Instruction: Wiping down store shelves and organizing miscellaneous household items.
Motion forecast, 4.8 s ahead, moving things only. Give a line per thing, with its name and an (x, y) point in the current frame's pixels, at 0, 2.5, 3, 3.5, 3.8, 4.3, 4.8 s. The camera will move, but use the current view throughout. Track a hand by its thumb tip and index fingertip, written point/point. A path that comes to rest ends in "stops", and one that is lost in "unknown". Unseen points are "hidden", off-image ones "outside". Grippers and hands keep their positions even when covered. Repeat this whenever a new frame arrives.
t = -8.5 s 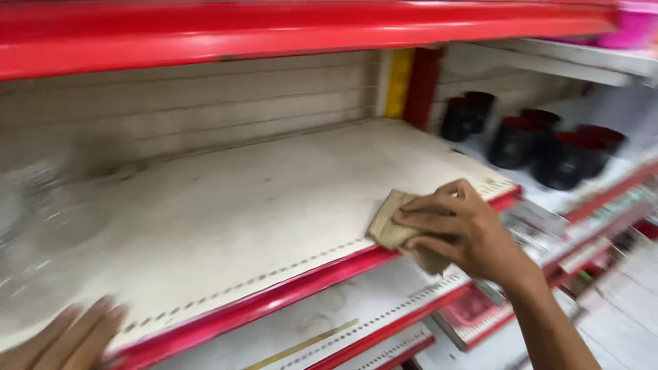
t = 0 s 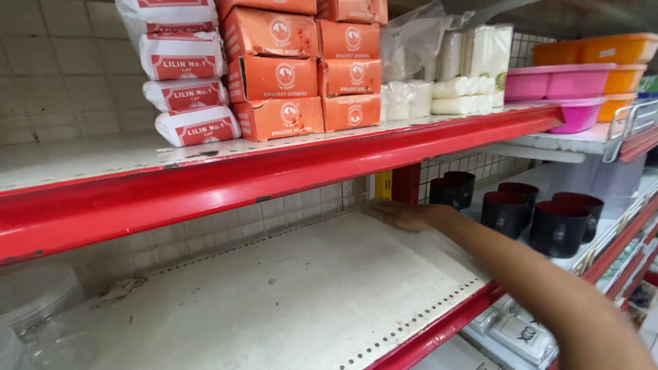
folded tan cleaning cloth: (378, 211) outside (297, 266) (349, 298) (349, 298) (359, 273) (405, 253)
right hand: (367, 212)/(367, 205) outside/(171, 346) (285, 272)/(297, 254) (359, 304)/(362, 304) (356, 296)/(360, 285) (360, 293)/(365, 284) outside

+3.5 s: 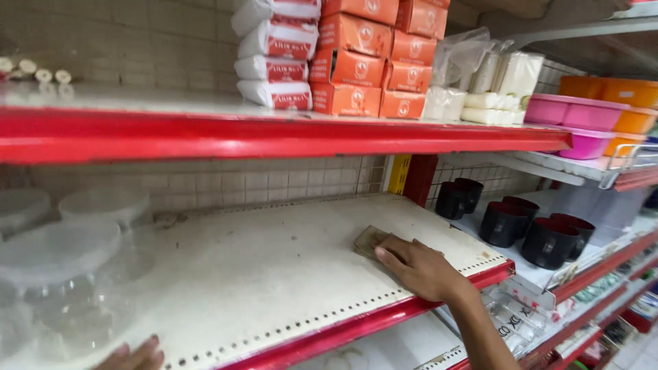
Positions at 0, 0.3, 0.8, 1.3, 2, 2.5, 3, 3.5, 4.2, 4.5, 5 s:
folded tan cleaning cloth: (374, 244) (377, 239) (387, 222) (430, 204) (430, 204) (430, 204) (430, 204) (403, 230) (283, 278) stops
clear plastic lidded jar: (64, 288) (64, 288) (64, 288) (64, 288) (407, 179) (547, 172) (524, 167) (521, 161) (505, 139) stops
clear plastic lidded jar: (8, 324) (8, 324) (8, 324) (8, 324) (38, 253) (499, 166) (472, 183) (435, 188) stops
clear plastic lidded jar: (111, 226) (111, 226) (111, 226) hidden hidden hidden hidden hidden hidden hidden (372, 223)
right hand: (381, 251)/(380, 257) (380, 242)/(382, 239) (382, 243)/(385, 240) (104, 276)/(128, 173) (384, 235)/(387, 166) (524, 208)/(526, 166) (501, 195)/(508, 155) (482, 191)/(497, 155) (263, 263)/(255, 228) (134, 226)/(177, 230) (366, 197)/(372, 168)

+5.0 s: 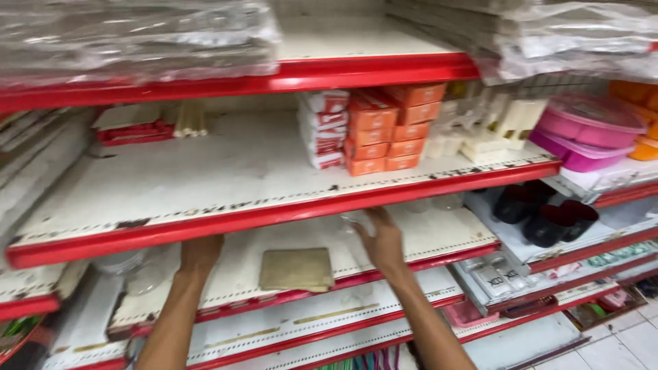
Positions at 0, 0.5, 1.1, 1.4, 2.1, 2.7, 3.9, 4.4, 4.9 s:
folded tan cleaning cloth: (296, 269) (296, 269) (296, 269) (296, 269) (296, 269) (296, 269) (296, 269) (296, 269) (241, 282)
clear plastic lidded jar: (360, 230) (464, 215) (469, 214) (477, 212) (477, 212) (477, 212) (477, 212) (477, 212) hidden
clear plastic lidded jar: (134, 268) (134, 268) (134, 268) (134, 268) (152, 256) (250, 269) (409, 220) (416, 220) (416, 220)
clear plastic lidded jar: hidden hidden hidden hidden hidden (323, 247) (442, 216) stops
left hand: (236, 234)/(235, 220) (377, 210)/(374, 197) (384, 211)/(378, 195) (288, 249)/(285, 231) (180, 271)/(160, 255) (268, 297)/(244, 281) (406, 239)/(376, 213) (333, 336)/(327, 328) outside
right hand: (351, 224)/(358, 206) (473, 223)/(481, 202) (475, 223)/(495, 198) (392, 255)/(395, 234) (188, 234)/(192, 214) (314, 257)/(338, 235) (439, 227)/(448, 203) (347, 285)/(342, 253) (254, 296)/(236, 289)

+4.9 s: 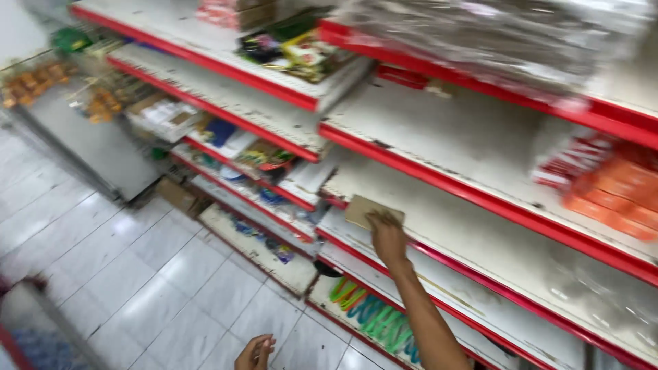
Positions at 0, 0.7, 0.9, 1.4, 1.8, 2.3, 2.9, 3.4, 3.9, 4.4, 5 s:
folded tan cleaning cloth: (372, 214) (230, 274) (211, 206) (240, 106) stops
cardboard tray of white packets: (164, 116) (164, 116) (164, 116) (164, 116) (164, 116) (144, 127) (131, 154) (105, 213) (202, 268) (284, 318) (358, 225)
left hand: (268, 344)/(271, 342) (220, 282)/(222, 275) (185, 249)/(187, 240) (155, 191)/(163, 190) (135, 140)/(146, 146) (139, 148)/(141, 152) (100, 184)/(116, 185) unknown
right hand: (374, 229)/(366, 216) (244, 280)/(245, 257) (228, 212)/(228, 199) (238, 116)/(247, 108) (232, 180)/(241, 177) (216, 222)/(219, 223) (168, 160)/(178, 173) (175, 209)/(178, 218) (233, 331)/(254, 322) outside (348, 279)/(367, 279)

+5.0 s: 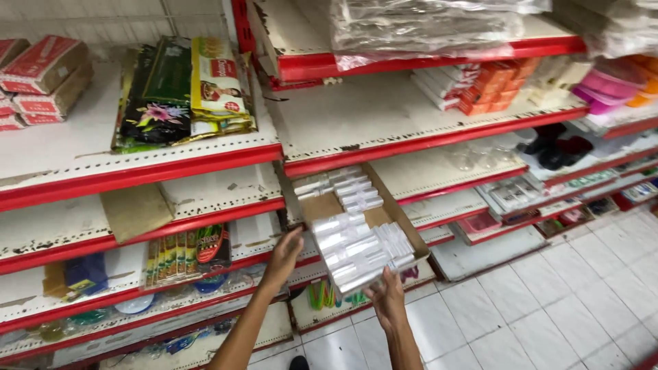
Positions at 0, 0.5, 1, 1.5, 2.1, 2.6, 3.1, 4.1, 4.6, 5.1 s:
cardboard tray of white packets: (355, 226) (334, 191) stops
bundle of gold and blue packs: (76, 276) (76, 276) (76, 276) (76, 276) (91, 275) (76, 285) (170, 347) (431, 302) (442, 192) (438, 167)
left hand: (302, 239)/(302, 227) (286, 286)/(283, 275) (245, 367)/(243, 368) (95, 328)/(61, 304) (99, 300)/(82, 263) (91, 307)/(72, 270) outside/(165, 322) (417, 335)/(413, 272) (442, 220)/(417, 176) (436, 184)/(411, 157)
right hand: (386, 271)/(383, 260) (345, 210)/(339, 219) (319, 257)/(314, 262) (159, 305)/(159, 264) (109, 296)/(113, 259) (94, 310)/(103, 266) outside/(188, 321) (421, 339)/(439, 294) (439, 225)/(444, 188) (438, 186)/(438, 158)

